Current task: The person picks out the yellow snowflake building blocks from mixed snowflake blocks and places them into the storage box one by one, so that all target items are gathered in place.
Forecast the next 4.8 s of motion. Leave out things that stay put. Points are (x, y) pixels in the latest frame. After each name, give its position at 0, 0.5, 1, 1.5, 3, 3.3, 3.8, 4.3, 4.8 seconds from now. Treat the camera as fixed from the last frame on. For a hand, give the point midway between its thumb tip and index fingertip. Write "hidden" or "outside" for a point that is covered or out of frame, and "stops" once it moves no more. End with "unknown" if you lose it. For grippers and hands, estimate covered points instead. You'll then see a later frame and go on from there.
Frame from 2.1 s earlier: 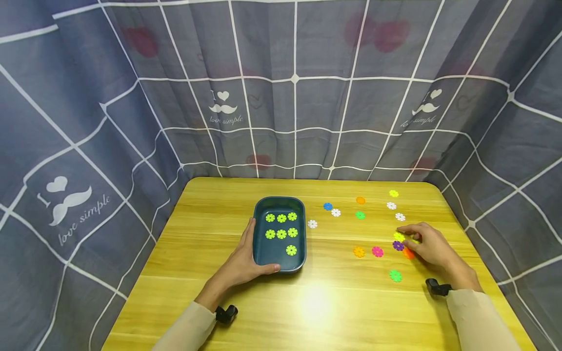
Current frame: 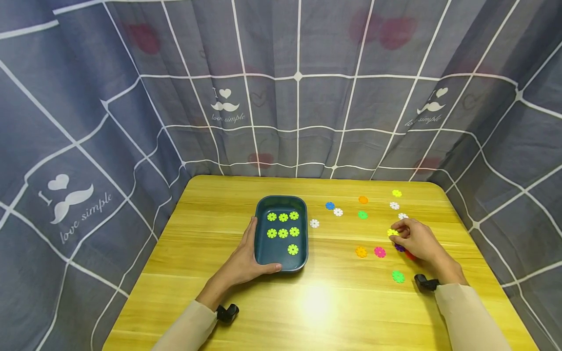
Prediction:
yellow snowflake block: (393, 233) (390, 231) (389, 230) (387, 230) (376, 230) (372, 230) (365, 230) (359, 230) (354, 230)
right hand: (393, 236) (387, 234) (386, 232) (384, 233) (374, 234) (370, 234) (363, 234) (357, 234) (351, 233)

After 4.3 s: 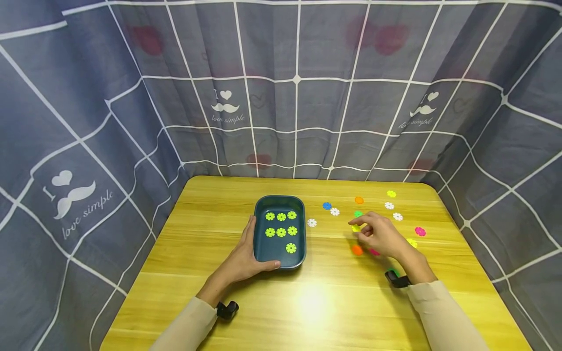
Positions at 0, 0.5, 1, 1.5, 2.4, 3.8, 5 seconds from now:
yellow snowflake block: (356, 228) (350, 228) (344, 228) (336, 228) (325, 229) (301, 233) (283, 235)
right hand: (354, 232) (348, 231) (341, 231) (333, 231) (323, 232) (296, 238) (279, 240)

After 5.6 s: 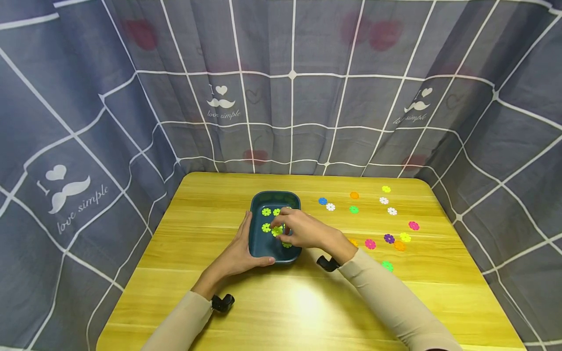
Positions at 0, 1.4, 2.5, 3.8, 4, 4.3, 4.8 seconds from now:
yellow snowflake block: (277, 232) (277, 244) stops
yellow snowflake block: (386, 189) (386, 189) (386, 189) (386, 187) (385, 188) (380, 190) (374, 195)
right hand: (272, 236) (278, 233) (319, 209) (380, 187) (380, 189) (377, 191) (372, 195)

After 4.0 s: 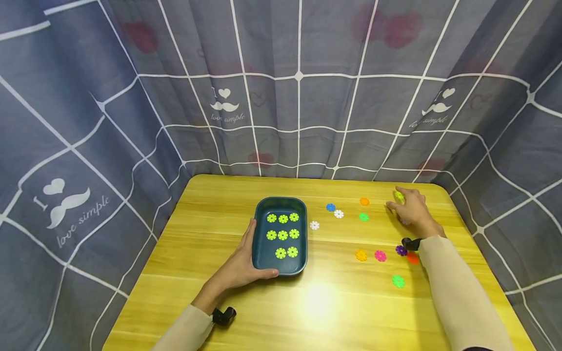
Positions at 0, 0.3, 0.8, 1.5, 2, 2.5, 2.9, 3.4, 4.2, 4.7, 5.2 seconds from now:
yellow snowflake block: (399, 196) (393, 197) (386, 202) (385, 207) (385, 208) (384, 208) (384, 209) (383, 209) (381, 211) (377, 212) (375, 213)
right hand: (393, 195) (389, 198) (384, 202) (383, 206) (382, 209) (381, 208) (381, 210) (380, 210) (378, 211) (374, 213) (371, 214)

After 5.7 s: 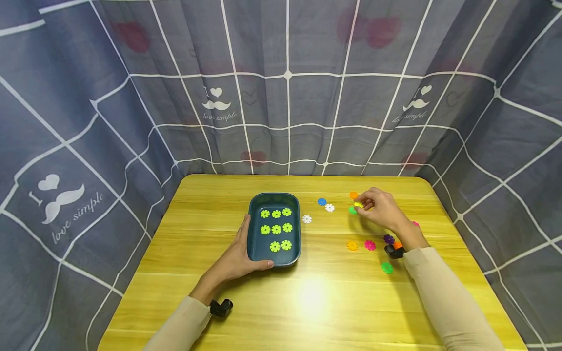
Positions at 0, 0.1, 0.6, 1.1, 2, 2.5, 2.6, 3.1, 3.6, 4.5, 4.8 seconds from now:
yellow snowflake block: (358, 205) (358, 205) (352, 207) (345, 209) (331, 213) (318, 216) (315, 216) (296, 220) (279, 226) (265, 235) (265, 247)
right hand: (355, 207) (355, 208) (350, 210) (343, 212) (328, 217) (314, 220) (310, 220) (292, 225) (273, 231) (259, 240) (259, 240)

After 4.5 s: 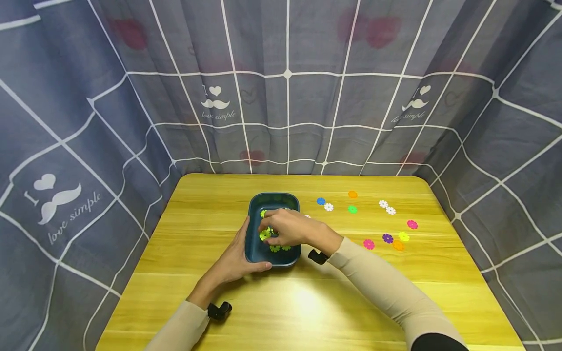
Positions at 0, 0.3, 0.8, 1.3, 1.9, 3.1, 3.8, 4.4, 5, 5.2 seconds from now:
yellow snowflake block: (264, 235) (265, 247) stops
right hand: (259, 240) (259, 240) (263, 240) (277, 238) (300, 235) (353, 231) (383, 234) (400, 238) stops

